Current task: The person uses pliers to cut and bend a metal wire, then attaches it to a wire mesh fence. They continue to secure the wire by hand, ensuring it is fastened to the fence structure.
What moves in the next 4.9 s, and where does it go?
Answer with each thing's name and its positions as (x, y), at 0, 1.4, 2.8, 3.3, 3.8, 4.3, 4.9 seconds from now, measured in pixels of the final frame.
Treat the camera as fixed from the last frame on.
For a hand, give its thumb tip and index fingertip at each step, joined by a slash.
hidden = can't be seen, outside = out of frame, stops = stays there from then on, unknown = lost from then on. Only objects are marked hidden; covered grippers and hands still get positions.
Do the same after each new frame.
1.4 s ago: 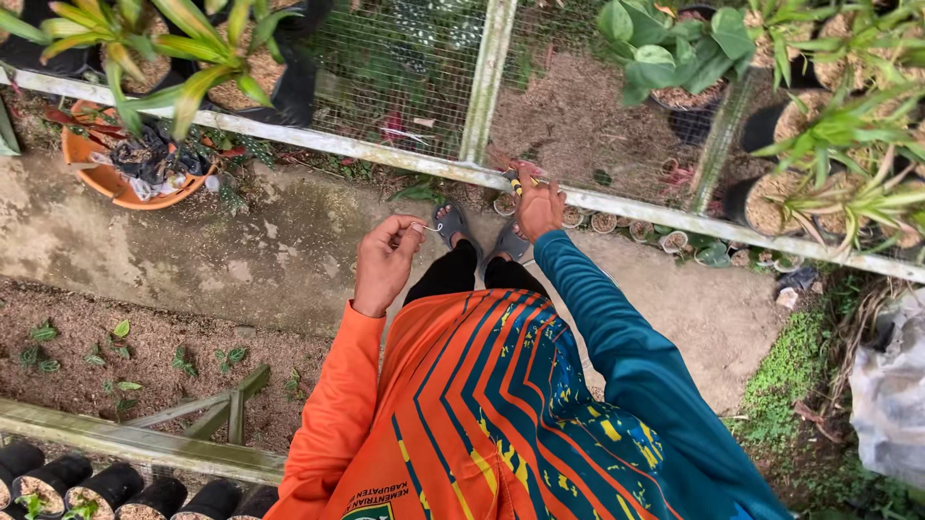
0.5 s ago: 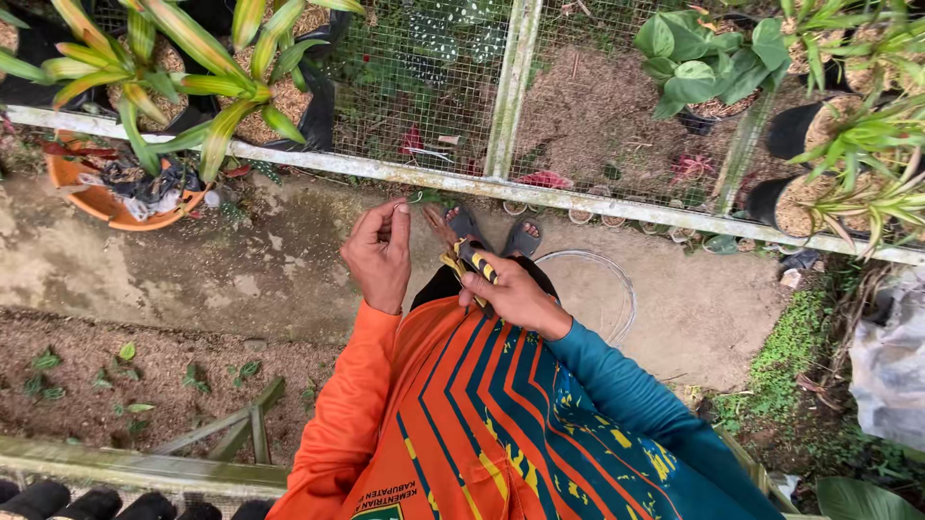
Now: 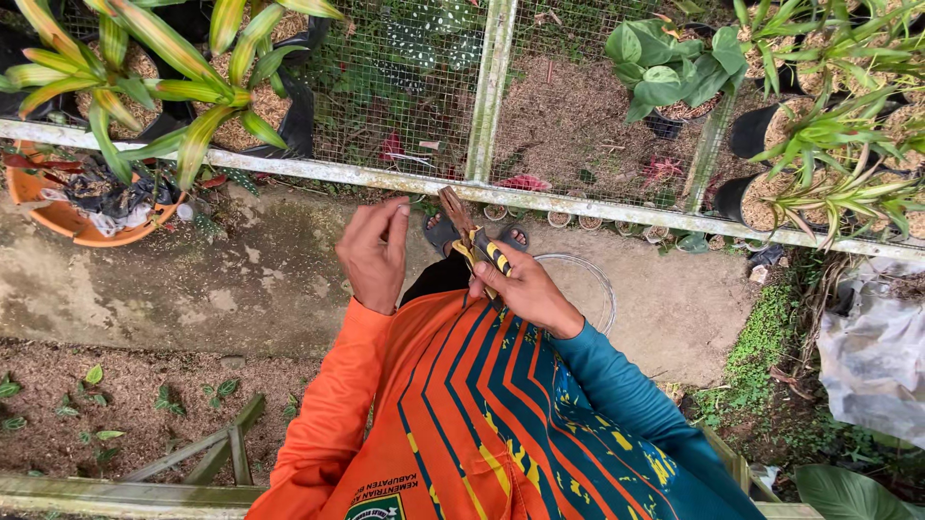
pliers with yellow and black handles: (471, 243) (537, 244) (554, 181) stops
small bent metal wire hook: (413, 201) (506, 202) hidden hidden (727, 36) (727, 27) outside
left hand: (402, 209)/(402, 199) (494, 200)/(496, 189) (454, 222)/(460, 220) (609, 133)/(606, 134) (737, 18)/(733, 17) outside outside
right hand: (477, 266)/(466, 257) (553, 267)/(525, 253) (613, 129)/(613, 129) outside (774, 8)/(774, 0) (771, 11)/(765, 2) (768, 1)/outside

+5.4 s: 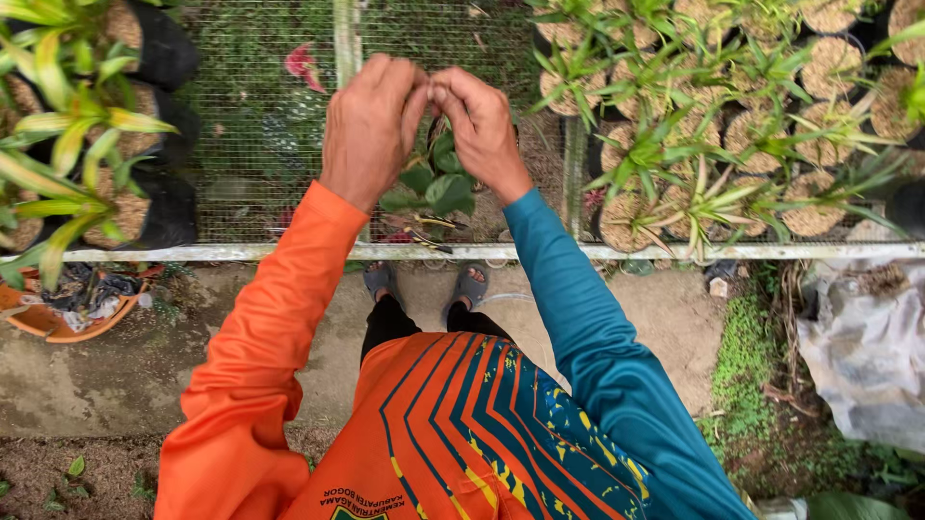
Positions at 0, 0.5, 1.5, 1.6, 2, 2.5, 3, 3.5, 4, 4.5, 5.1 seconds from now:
pliers with yellow and black handles: (431, 233) (431, 233) (435, 250) (434, 251) (435, 264) (410, 268) (384, 225) (389, 228) (393, 231) (467, 242) (469, 228)
broad-leaved plant in black hanging pot: (438, 176) (371, 200) (363, 186) (366, 187) (359, 191) (359, 198) (356, 192) stops
left hand: (425, 87)/(414, 81) (374, 166)/(362, 161) (293, 199)/(304, 191) (312, 192)/(324, 189) (377, 185)/(395, 167) (380, 178)/(393, 175) (382, 177)/(388, 178) (384, 176)/(392, 176) (381, 175)/(392, 180) (309, 192)/(318, 158) (349, 311)/(353, 297)
right hand: (435, 86)/(431, 91) (384, 157)/(375, 153) (429, 248)/(444, 232) (431, 257)/(429, 253) (432, 287)/(429, 280) (409, 289)/(433, 263) (402, 264)/(397, 222) (423, 275)/(406, 227) (420, 271)/(407, 223) (462, 247)/(475, 211) (466, 235)/(466, 212)

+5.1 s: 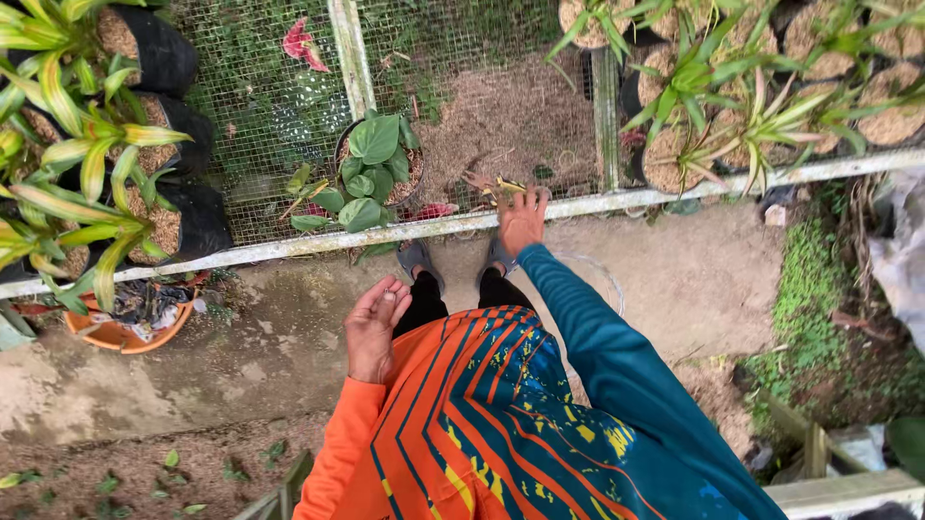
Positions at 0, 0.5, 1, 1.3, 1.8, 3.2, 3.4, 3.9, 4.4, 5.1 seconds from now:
small bent metal wire hook: hidden (337, 138) (357, 129) (364, 138) hidden (364, 126) (361, 121) (360, 125) (360, 116) (359, 124)
broad-leaved plant in black hanging pot: (376, 163) (364, 183) (369, 175) (375, 178) (379, 179) (372, 180) stops
left hand: (389, 293)/(390, 278) (332, 148)/(336, 133) (345, 123)/(355, 112) (353, 125)/(356, 117) (362, 126)/(360, 115) (360, 111)/(368, 100) (356, 105)/(363, 97) (358, 112)/(364, 101) (355, 110)/(360, 96) (359, 119)/(357, 109)
right hand: (496, 199)/(493, 174) (359, 145)/(344, 126) (358, 145)/(353, 135) (362, 148)/(359, 138) (379, 142)/(374, 132) (341, 129)/(337, 130) (340, 127)/(335, 127) (340, 144)/(334, 128) (352, 141)/(344, 121) (337, 134)/(328, 117)

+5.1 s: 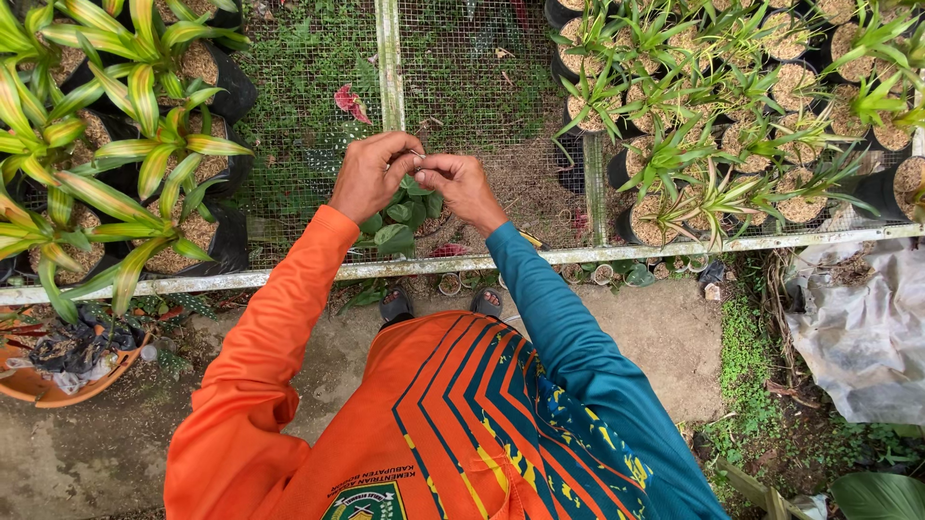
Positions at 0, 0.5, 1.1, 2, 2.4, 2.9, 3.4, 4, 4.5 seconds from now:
small bent metal wire hook: (419, 159) (413, 161) (414, 167) (420, 168) (417, 159) (418, 178) (455, 181) (496, 160) (507, 141)
broad-leaved plant in black hanging pot: (412, 208) (413, 208) (407, 211) (402, 218) (402, 219) (411, 229) (462, 247) (540, 255) (517, 244)
left hand: (418, 156)/(418, 148) (408, 155)/(408, 151) (413, 156)/(406, 154) (420, 163)/(415, 156) (419, 158)/(412, 152) (410, 176)/(408, 170) (455, 187)/(452, 181) (515, 172)/(507, 169) (522, 155)/(515, 154)
right hand: (402, 164)/(395, 150) (401, 157)/(393, 147) (410, 171)/(417, 166) (426, 186)/(426, 175) (417, 172)/(418, 166) (420, 188)/(422, 179) (467, 193)/(464, 188) (514, 194)/(530, 185) (517, 174)/(529, 160)

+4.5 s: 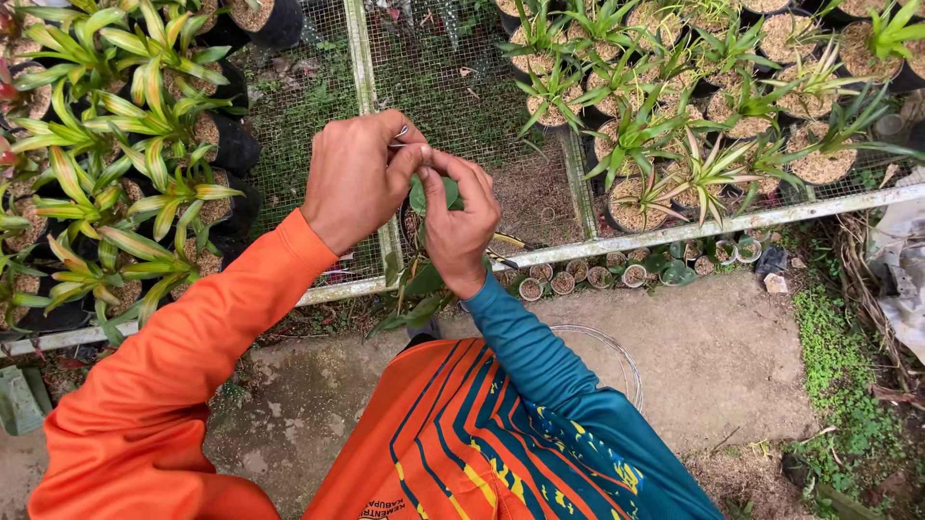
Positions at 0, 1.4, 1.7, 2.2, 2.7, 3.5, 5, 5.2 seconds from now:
small bent metal wire hook: (403, 137) (393, 130) (416, 133) (396, 111) (431, 105) (419, 90) (417, 48) (431, 34)
broad-leaved plant in black hanging pot: (437, 234) (474, 247) (436, 237) (421, 237) (469, 231) (432, 217) (412, 209) (428, 211)
left hand: (418, 148)/(412, 148) (417, 144)/(410, 146) (429, 151)/(425, 147) (424, 123)/(412, 126) (442, 125)/(431, 116) (432, 104)/(426, 106) (440, 66)/(422, 72) (451, 53)/(435, 62)
right hand: (426, 168)/(433, 152) (416, 163)/(429, 151) (450, 157)/(439, 158) (434, 161)/(451, 142) (445, 139)/(456, 122) (436, 147)/(439, 127) (429, 100)/(449, 82) (442, 83)/(461, 68)

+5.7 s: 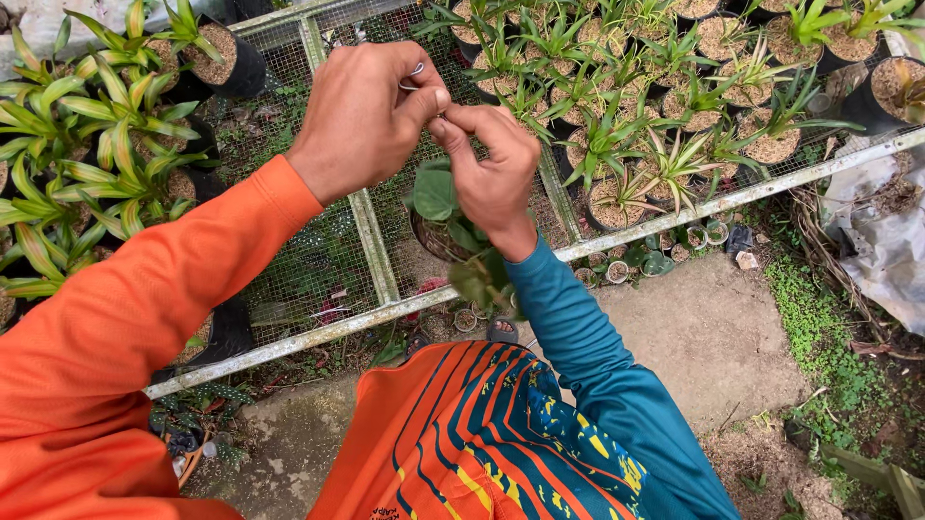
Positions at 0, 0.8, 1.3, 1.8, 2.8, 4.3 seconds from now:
small bent metal wire hook: (415, 75) (405, 107) (437, 102) (440, 100) (446, 97) (414, 120)
broad-leaved plant in black hanging pot: (451, 221) (425, 235) (450, 244) (472, 238) (455, 225) (390, 220)
left hand: (437, 92)/(429, 94) (433, 116)/(416, 123) (463, 112)/(447, 113) (463, 126)/(449, 114) (455, 110)/(442, 94) (399, 103)/(392, 105)
right hand: (438, 122)/(446, 113) (440, 146)/(453, 141) (470, 138)/(479, 124) (470, 135)/(469, 125) (460, 136)/(451, 127) (418, 150)/(419, 130)

